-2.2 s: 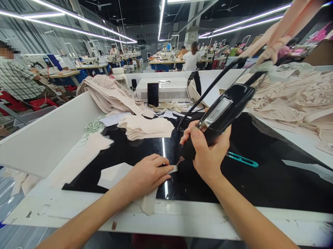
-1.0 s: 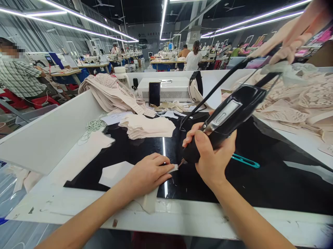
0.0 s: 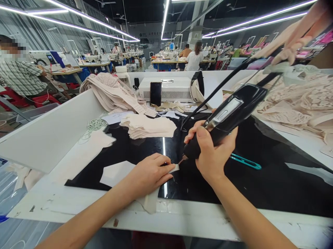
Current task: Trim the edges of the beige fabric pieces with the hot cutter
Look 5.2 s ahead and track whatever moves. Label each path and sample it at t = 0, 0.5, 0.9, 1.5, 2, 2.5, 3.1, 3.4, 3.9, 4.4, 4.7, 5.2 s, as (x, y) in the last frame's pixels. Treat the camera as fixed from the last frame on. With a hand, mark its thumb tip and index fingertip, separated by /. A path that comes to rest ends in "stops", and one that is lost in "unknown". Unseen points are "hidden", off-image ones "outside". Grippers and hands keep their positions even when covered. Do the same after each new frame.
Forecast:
black hot cutter: (226, 119) (233, 120) (227, 122) (228, 125) (236, 128) (217, 121) (226, 122) (230, 122) (218, 126) (233, 127) (231, 128) (239, 136)
beige fabric piece: (139, 183) (140, 182) (140, 182) (140, 183) (144, 182) (146, 183) (144, 183) (145, 183) (144, 183) (145, 183) (144, 183) (150, 171)
left hand: (172, 174)/(174, 169) (171, 173)/(174, 169) (171, 173)/(174, 169) (170, 173)/(172, 173) (168, 175)/(167, 178) (168, 175)/(169, 178) (167, 175)/(168, 178) (168, 176)/(170, 177) (168, 176)/(171, 176) (168, 177)/(171, 175) (165, 174)/(169, 174) (146, 177)/(157, 179)
right hand: (194, 125)/(210, 127) (199, 126)/(212, 124) (196, 127)/(209, 127) (196, 130)/(213, 129) (199, 134)/(220, 126) (184, 128)/(204, 124) (193, 127)/(212, 122) (195, 127)/(214, 121) (184, 135)/(203, 130) (197, 135)/(216, 128) (194, 133)/(213, 128) (193, 142)/(220, 128)

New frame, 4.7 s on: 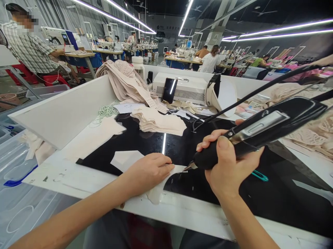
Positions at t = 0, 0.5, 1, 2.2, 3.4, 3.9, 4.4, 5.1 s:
black hot cutter: (255, 133) (265, 142) (266, 153) (252, 141) (232, 123) (232, 123) (223, 121) (235, 117)
beige fabric piece: (147, 174) (154, 164) (156, 163) (157, 160) (158, 160) (158, 160) (158, 160) (159, 165)
left hand: (169, 169)/(173, 169) (149, 169)/(160, 172) (154, 166)/(162, 169) (177, 215)/(177, 179) (176, 217)/(178, 180) (175, 218)/(179, 181) (172, 218)/(177, 180) (141, 165)/(155, 168)
right hand: (214, 133)/(232, 131) (215, 140)/(241, 132) (210, 149)/(238, 140) (216, 134)/(244, 127) (197, 124)/(218, 122) (195, 123)/(216, 124) (192, 120)/(210, 121) (202, 118)/(217, 121)

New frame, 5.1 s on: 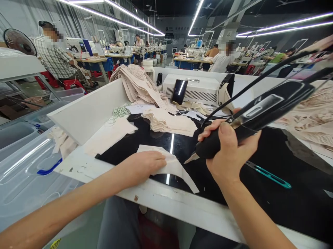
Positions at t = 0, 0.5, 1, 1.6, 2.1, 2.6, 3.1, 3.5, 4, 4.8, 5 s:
black hot cutter: (252, 118) (271, 137) (262, 138) (260, 138) (258, 139) (250, 127) (242, 123) (233, 121) (255, 142) (254, 134) (247, 132)
beige fabric piece: (169, 165) (163, 162) (163, 165) (160, 164) (160, 164) (160, 162) (161, 164) (161, 164) (167, 181) stops
left hand: (151, 163)/(165, 167) (162, 172)/(161, 176) (160, 175)/(160, 178) (173, 181)/(176, 185) (170, 178)/(176, 177) (170, 181)/(178, 178) (169, 181)/(179, 178) (169, 181)/(179, 179) (181, 200)/(179, 196) (174, 190)/(175, 185) (173, 190)/(175, 185)
right hand: (216, 118)/(232, 121) (222, 144)/(235, 138) (215, 144)/(234, 129) (214, 143)/(233, 128) (213, 144)/(228, 136) (208, 131)/(229, 127) (203, 129)/(220, 130) (196, 125)/(214, 125) (210, 146)/(231, 130) (208, 139)/(223, 132) (203, 138)/(220, 132)

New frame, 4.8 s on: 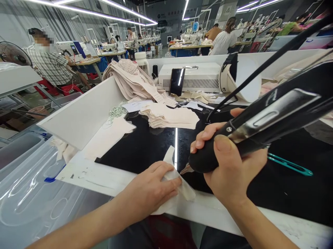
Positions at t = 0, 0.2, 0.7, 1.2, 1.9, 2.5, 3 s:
black hot cutter: (265, 121) (256, 120) (245, 116) (249, 117) (247, 119) (235, 110) (230, 105)
beige fabric piece: (172, 180) (172, 181) (172, 181) (162, 190) stops
left hand: (178, 188)/(180, 182) (178, 188)/(180, 182) (179, 191)/(181, 181) (166, 163)/(177, 168) (167, 184)/(175, 173) (169, 186)/(176, 174) (169, 186)/(176, 174)
right hand: (208, 133)/(227, 122) (203, 132)/(223, 122) (196, 128)/(218, 121) (198, 128)/(219, 125) (196, 129)/(219, 118) (191, 120)/(214, 115) (188, 116)/(210, 113)

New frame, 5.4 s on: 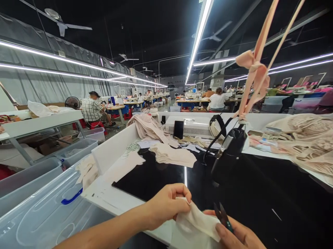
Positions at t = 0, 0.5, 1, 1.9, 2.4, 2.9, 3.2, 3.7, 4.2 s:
teal thread snips: hidden hidden (210, 212) (197, 231) (194, 231) (192, 231) stops
beige fabric piece: (195, 225) (183, 235) (174, 226) (168, 234) (167, 235) (167, 236) (168, 237) (167, 241) (168, 242)
left hand: (188, 213)/(184, 203) (211, 237)/(188, 219) (194, 221)/(187, 219) (190, 230)/(186, 233) (189, 231)/(186, 234) (190, 232)/(188, 239) (191, 234)/(186, 239) (191, 236)/(186, 242) (189, 238)/(183, 245)

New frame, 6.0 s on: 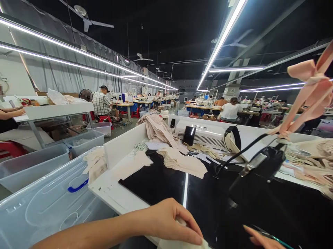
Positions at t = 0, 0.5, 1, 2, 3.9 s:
beige fabric piece: (182, 242) (178, 226) (185, 155) (185, 160) (185, 160)
beige fabric piece: (131, 165) (131, 165) (131, 165) (136, 163) (170, 183)
left hand: outside/(201, 245) (180, 207)/(176, 206) (175, 143)/(175, 145) (152, 150)/(151, 150) (175, 179)/(170, 182)

